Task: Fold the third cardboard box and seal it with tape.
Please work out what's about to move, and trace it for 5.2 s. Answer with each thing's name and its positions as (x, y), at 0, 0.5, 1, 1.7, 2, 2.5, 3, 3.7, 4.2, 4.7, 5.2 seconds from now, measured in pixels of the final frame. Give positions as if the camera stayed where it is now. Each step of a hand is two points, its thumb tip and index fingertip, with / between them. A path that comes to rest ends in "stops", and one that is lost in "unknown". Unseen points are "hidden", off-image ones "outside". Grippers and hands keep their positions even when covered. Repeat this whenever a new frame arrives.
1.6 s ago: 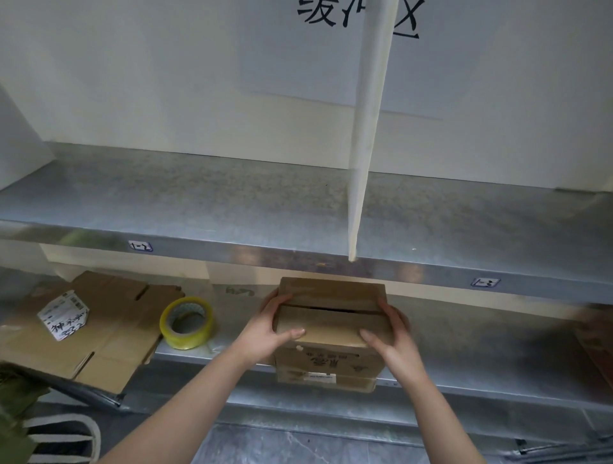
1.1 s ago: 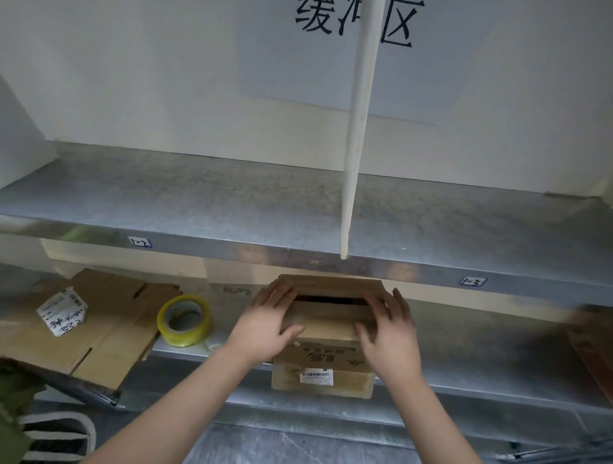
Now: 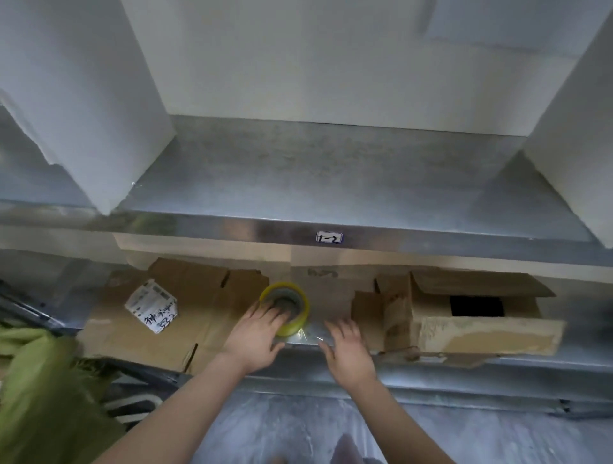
small brown cardboard box: (465, 318) (465, 318) (465, 318) (465, 318) (465, 318) (465, 318) (465, 325) (467, 321) (453, 322) (461, 323) (443, 318)
yellow roll of packing tape: (284, 307) (284, 306) (274, 305) (371, 312) (472, 328) (494, 315) (509, 301) (528, 289) (535, 289) (529, 292) (475, 289)
left hand: (287, 339)/(289, 306) (284, 333)/(287, 317) (279, 324)/(286, 301) (383, 338)/(384, 290) (490, 355)/(480, 305) (508, 325)/(490, 283) (529, 311)/(511, 271) (553, 302)/(524, 261) (559, 304)/(532, 261) (554, 307)/(526, 264) (501, 306)/(482, 263)
right hand: (320, 337)/(326, 317) (316, 333)/(316, 333) (312, 325)/(316, 324) (431, 321)/(434, 327) (510, 328)/(516, 325) (518, 309)/(526, 313) (529, 311)/(553, 320) (524, 305)/(535, 311) (517, 319)/(516, 301) (514, 334)/(516, 285) (506, 329)/(505, 281)

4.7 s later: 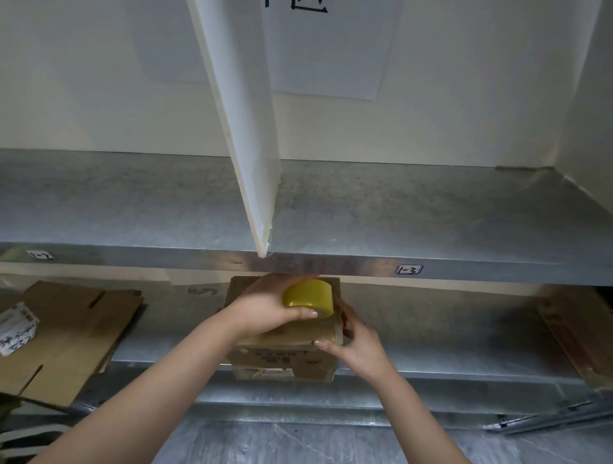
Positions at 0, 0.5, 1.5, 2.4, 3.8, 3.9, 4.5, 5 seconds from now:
small brown cardboard box: (285, 333) (282, 329) (272, 326) (265, 325) (240, 324) stops
yellow roll of packing tape: (308, 299) (262, 298) (177, 294) (166, 312) (126, 334) (127, 336) (122, 341) (122, 333)
red-handled scissors: hidden hidden hidden hidden (318, 311) (318, 311) (319, 328) (296, 357)
left hand: (321, 313)/(317, 273) (280, 314)/(277, 274) (186, 313)/(187, 283) (178, 322)/(184, 295) (151, 333)/(141, 308) (153, 335)/(143, 308) (147, 338)/(136, 311) (146, 330)/(146, 302)
right hand: (313, 341)/(332, 294) (311, 337)/(329, 290) (300, 334)/(316, 292) (287, 337)/(310, 294) (305, 331)/(313, 307) (303, 338)/(311, 312) (320, 336)/(327, 333) (298, 395)/(315, 367)

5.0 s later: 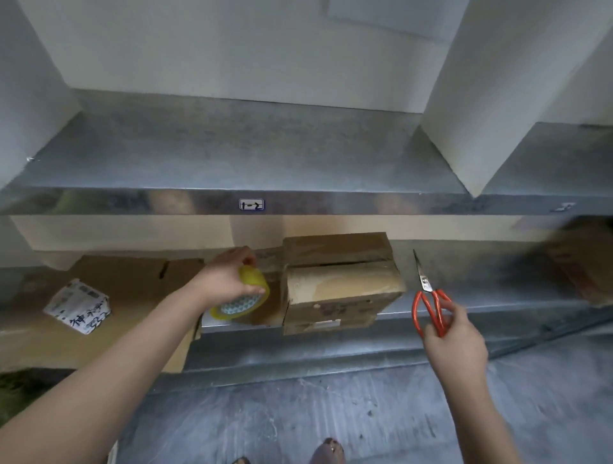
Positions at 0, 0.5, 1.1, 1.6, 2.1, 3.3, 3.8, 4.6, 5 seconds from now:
yellow roll of packing tape: (241, 294) (240, 290) (241, 289) (244, 288) (245, 283) (256, 302) (257, 299) (216, 267) (222, 272)
red-handled scissors: (428, 297) (286, 344) (282, 325) (286, 322) (291, 327) (405, 291) (414, 296) stops
left hand: (267, 288)/(256, 263) (262, 291)/(256, 260) (264, 289)/(258, 262) (266, 289)/(260, 263) (265, 286)/(258, 262) (276, 296)/(266, 274) (281, 295)/(269, 270) (226, 279)/(221, 259) (235, 288)/(224, 263)
right hand: (430, 328)/(438, 305) (263, 353)/(281, 347) (273, 322)/(270, 324) (279, 323)/(278, 328) (279, 346)/(300, 317) (403, 303)/(413, 283) (367, 306)/(368, 277) (291, 285)/(292, 262) (281, 284)/(282, 264)

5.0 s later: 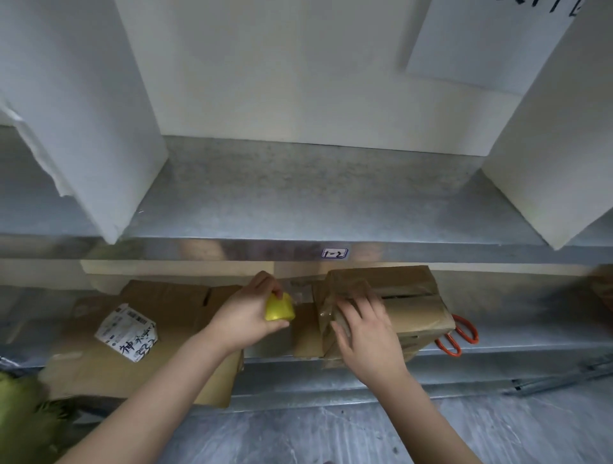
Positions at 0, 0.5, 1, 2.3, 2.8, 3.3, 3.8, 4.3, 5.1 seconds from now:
small brown cardboard box: (385, 309) (385, 313) (385, 313) (385, 313) (385, 313) (385, 313) (388, 315) (386, 319) (391, 352)
yellow roll of packing tape: (276, 307) (269, 338) (260, 337) (230, 320) stops
left hand: (290, 325)/(280, 299) (286, 358)/(276, 332) (270, 357)/(271, 321) (246, 369)/(254, 318) (269, 331)/(271, 299) (363, 324)/(339, 289) (378, 323)/(342, 292) (355, 307)/(353, 279) (373, 401)/(364, 338)
right hand: (334, 321)/(334, 299) (283, 339)/(287, 339) (279, 336)/(282, 340) (273, 330)/(278, 326) (278, 352)/(275, 336) (426, 319)/(424, 297) (424, 316)/(421, 287) (428, 317)/(425, 290) (416, 356)/(444, 338)

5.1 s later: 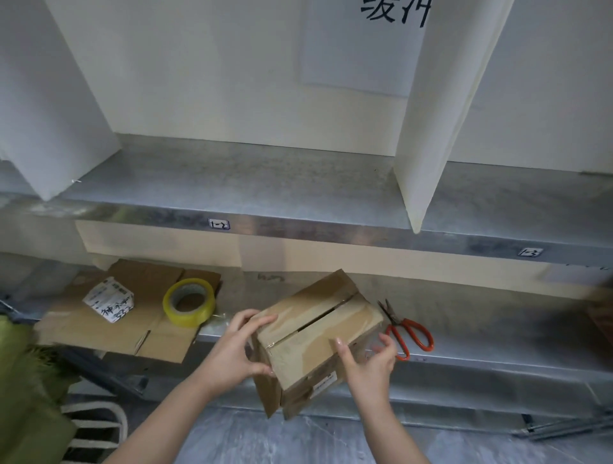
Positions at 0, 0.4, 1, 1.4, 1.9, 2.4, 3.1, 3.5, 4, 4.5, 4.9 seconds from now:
small brown cardboard box: (318, 340) (304, 313) (297, 304) (309, 304) (322, 301) stops
yellow roll of packing tape: (189, 301) (189, 301) (189, 301) (189, 301) (189, 301) (189, 301) (190, 302) (186, 295) (227, 319) (260, 324) (261, 320)
left hand: (279, 375)/(280, 317) (293, 350)/(278, 307) (280, 332)/(272, 300) (294, 327)/(288, 293) (290, 322)/(286, 282) (194, 327)/(196, 296) (182, 319)/(192, 304) (184, 309)/(195, 278) (240, 334)/(245, 300) (276, 341)/(270, 311) (276, 337)/(270, 299)
right hand: (333, 342)/(371, 331) (327, 318)/(343, 291) (302, 330)/(316, 288) (319, 330)/(334, 298) (326, 326)/(331, 297) (223, 323)/(228, 299) (228, 309)/(233, 313) (232, 298)/(236, 300) (308, 322)/(313, 329) (359, 318)/(364, 323) (367, 308)/(369, 313)

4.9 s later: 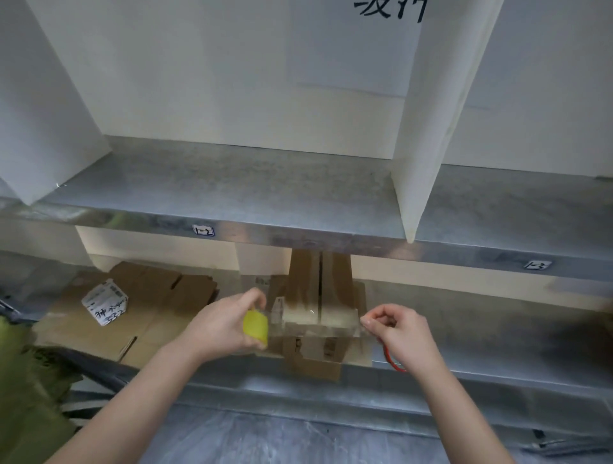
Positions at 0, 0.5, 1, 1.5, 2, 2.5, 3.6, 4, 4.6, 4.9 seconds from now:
yellow roll of packing tape: (252, 328) (253, 339) (253, 337) (239, 346) (247, 331) (246, 316) (235, 341) (236, 346) (224, 336) (224, 333)
red-handled scissors: (391, 357) (391, 357) (391, 357) (391, 357) (391, 357) (391, 357) (400, 339) (379, 391) (265, 394) (260, 379)
left hand: (266, 346)/(261, 307) (282, 343)/(272, 313) (282, 334)/(274, 303) (273, 343)/(268, 315) (259, 343)/(265, 315) (254, 329)/(258, 301) (259, 348)/(251, 319) (259, 352)/(252, 323) (247, 343)/(247, 314) (247, 342)/(248, 313)
right hand: (361, 319)/(363, 325) (362, 329)/(361, 330) (355, 324)/(352, 316) (331, 321)/(348, 297) (332, 319)/(347, 295) (330, 316)/(344, 292) (424, 389)/(426, 369) (372, 424)/(388, 407) (248, 391)/(261, 397) (245, 376)/(252, 383)

